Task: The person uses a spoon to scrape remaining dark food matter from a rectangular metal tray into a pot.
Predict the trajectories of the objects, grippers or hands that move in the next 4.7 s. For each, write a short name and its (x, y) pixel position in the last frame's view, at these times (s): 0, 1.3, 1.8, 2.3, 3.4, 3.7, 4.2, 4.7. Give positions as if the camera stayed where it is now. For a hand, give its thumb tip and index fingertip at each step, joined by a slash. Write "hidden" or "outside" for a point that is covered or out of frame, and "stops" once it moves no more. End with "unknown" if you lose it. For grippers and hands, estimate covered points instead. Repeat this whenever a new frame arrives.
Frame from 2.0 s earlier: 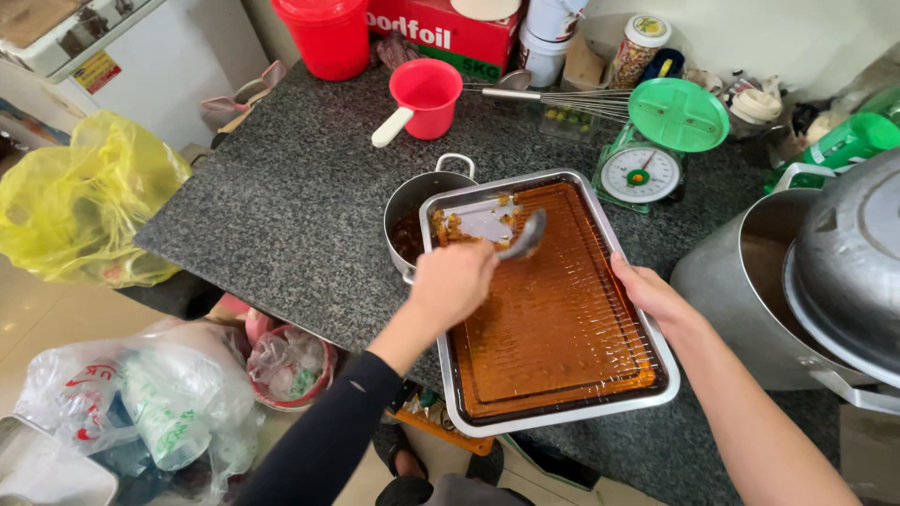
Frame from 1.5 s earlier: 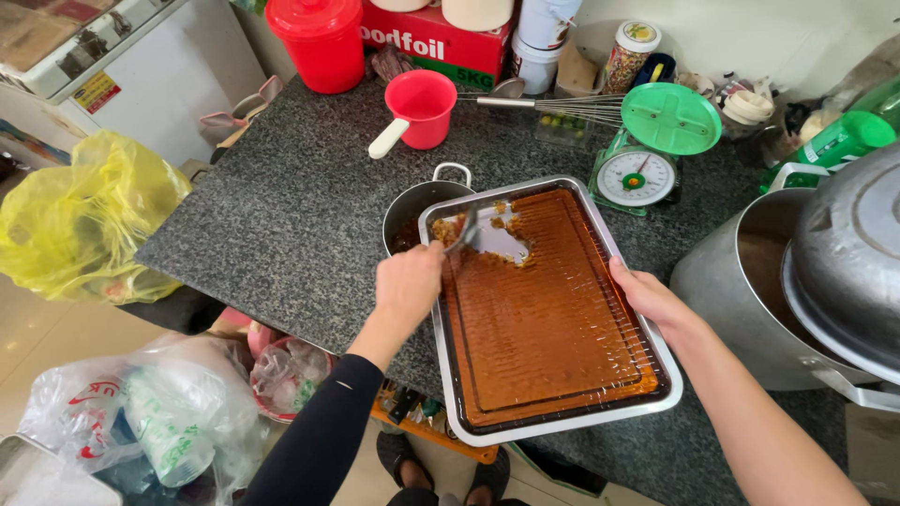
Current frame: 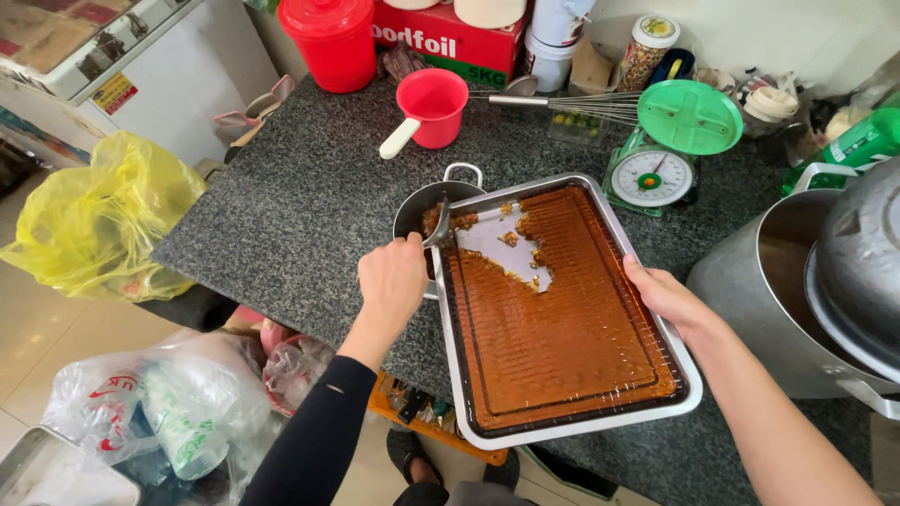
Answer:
large metal spoon: (440, 226) (443, 219) (544, 259) (446, 226) (455, 225) (458, 226) (558, 295) (466, 232)
left hand: (417, 250)/(413, 253) (421, 250)/(418, 248) (509, 283)/(500, 287) (418, 256)/(418, 249) (440, 242)/(437, 242) (442, 247)/(434, 256) (518, 313)/(509, 311) (442, 254)/(434, 258)

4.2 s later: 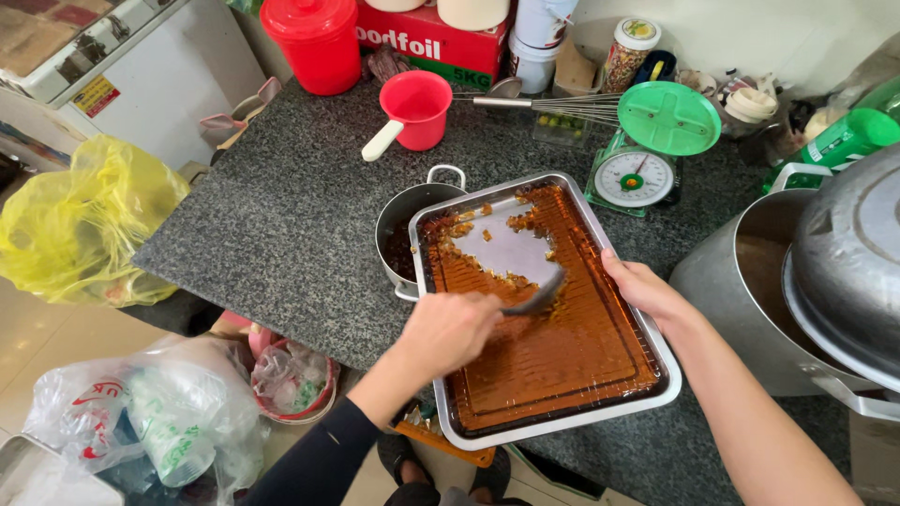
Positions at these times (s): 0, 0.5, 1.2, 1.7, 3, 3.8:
large metal spoon: (537, 298) (449, 235) (564, 262) (459, 246) (481, 219) (484, 215)
left hand: (499, 317)/(490, 314) (424, 258)/(417, 263) (536, 282)/(531, 285) (442, 264)/(440, 264) (462, 241)/(458, 243) (469, 231)/(468, 228)

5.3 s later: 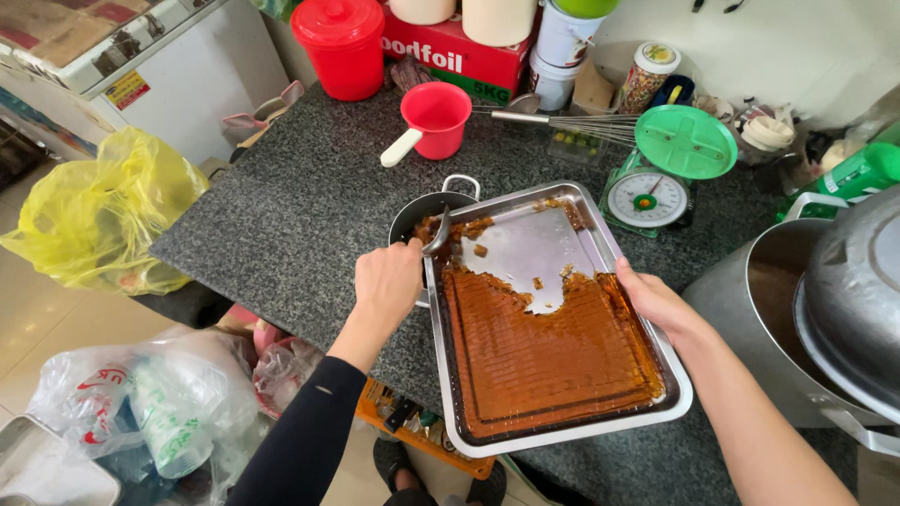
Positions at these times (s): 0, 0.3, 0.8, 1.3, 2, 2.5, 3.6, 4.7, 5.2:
large metal spoon: (440, 235) (511, 293) (451, 243) (494, 273) (474, 256) (453, 236) (510, 264) (523, 281) (555, 315)
brown jelly: (550, 351) (549, 356) (549, 355) (552, 356) (541, 359) (542, 357) (536, 361) (532, 360) (526, 366)
left hand: (408, 260)/(409, 257) (470, 295)/(466, 298) (422, 264)/(415, 266) (458, 278)/(457, 280) (453, 275)/(450, 274) (436, 250)/(429, 256) (481, 282)/(482, 280) (499, 299)/(495, 297) (522, 322)/(519, 320)

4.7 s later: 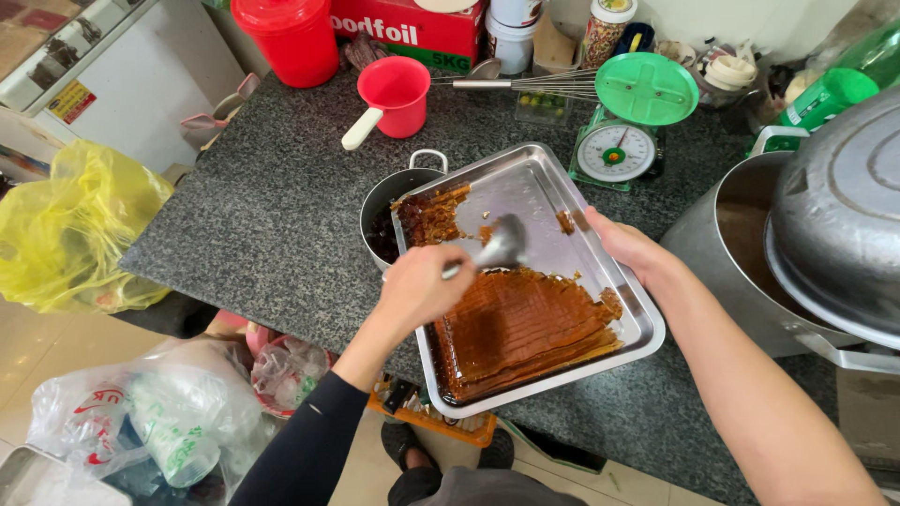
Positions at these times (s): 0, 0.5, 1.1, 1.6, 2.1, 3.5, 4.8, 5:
large metal spoon: (495, 247) (529, 277) (433, 209) (402, 211) (419, 213) (424, 237) (397, 218) (440, 230)
left hand: (472, 269)/(469, 267) (497, 288)/(495, 287) (413, 238)/(410, 244) (381, 237)/(380, 243) (400, 232)/(396, 239) (415, 267)/(404, 278) (389, 238)/(372, 244) (418, 251)/(401, 256)

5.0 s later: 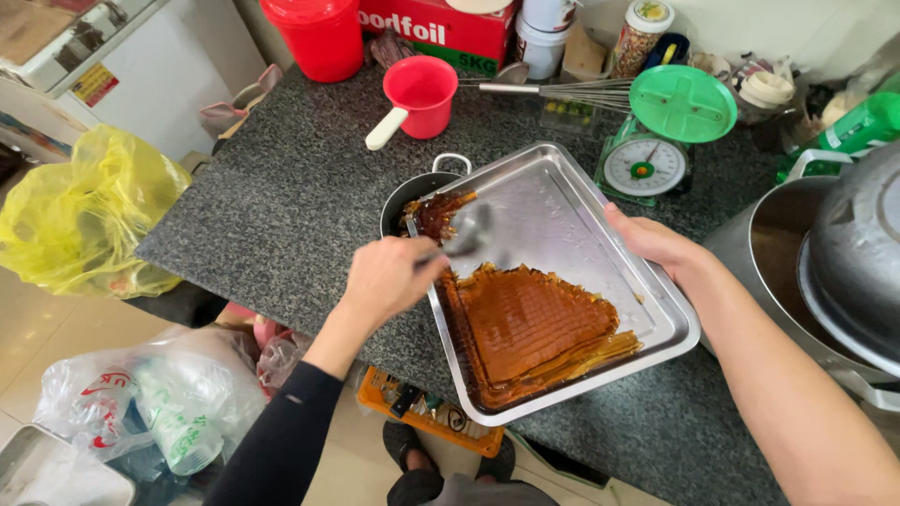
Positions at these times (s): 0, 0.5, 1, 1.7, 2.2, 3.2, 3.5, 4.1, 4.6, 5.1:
rectangular metal tray: (541, 281) (540, 281) (539, 283) (539, 283) (540, 283) (538, 283) (542, 282) (555, 282) (564, 285) (569, 287)
large metal spoon: (465, 239) (515, 280) (572, 317) (584, 345) (596, 338) (509, 256) (485, 256) (434, 225) (485, 260) (474, 255)
brown jelly: (532, 322) (530, 333) (526, 351) (534, 315) (524, 298) (503, 324) (501, 324) (512, 326) (521, 329) (524, 334)
left hand: (442, 259)/(424, 263) (473, 291)/(464, 284) (522, 323)/(515, 312) (541, 345)/(533, 332) (548, 341)/(538, 330) (491, 275)/(477, 275) (460, 280)/(445, 281) (416, 247)/(402, 249) (453, 272)/(443, 269) (443, 271)/(432, 265)
right hand: (610, 209)/(593, 238) (607, 210)/(591, 241) (607, 209)/(591, 240) (605, 209)/(588, 240) (606, 209)/(588, 240) (605, 208)/(591, 238) (606, 205)/(590, 236) (616, 202)/(602, 234) (622, 200)/(605, 231) (626, 195)/(612, 228)

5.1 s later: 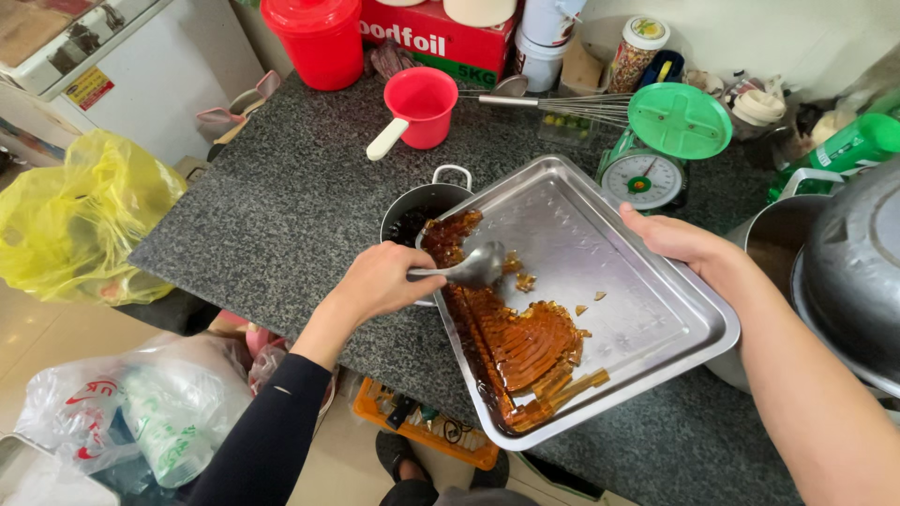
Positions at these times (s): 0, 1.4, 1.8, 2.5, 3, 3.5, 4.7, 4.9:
rectangular metal tray: (567, 298) (577, 303) (577, 303) (566, 297) (552, 281) (548, 278) (588, 249) (592, 247)
large metal spoon: (474, 266) (452, 242) (432, 232) (434, 239) (414, 232) (419, 237) (453, 239) (442, 236)
brown jelly: (522, 344) (525, 333) (518, 327) (498, 307) (491, 292) (496, 288) (524, 266) (525, 264)
left hand: (443, 282)/(432, 276) (427, 258)/(413, 256) (416, 248)/(401, 261) (438, 276)/(445, 285) (431, 270)/(440, 277) (439, 272)/(446, 275) (435, 271)/(432, 272) (427, 268)/(423, 268)
right hand: (624, 208)/(609, 240) (636, 209)/(614, 242) (633, 208)/(612, 242) (625, 208)/(606, 242) (715, 212)/(649, 241) (661, 302)/(640, 287) (717, 239)/(688, 234) (721, 237)/(691, 233)

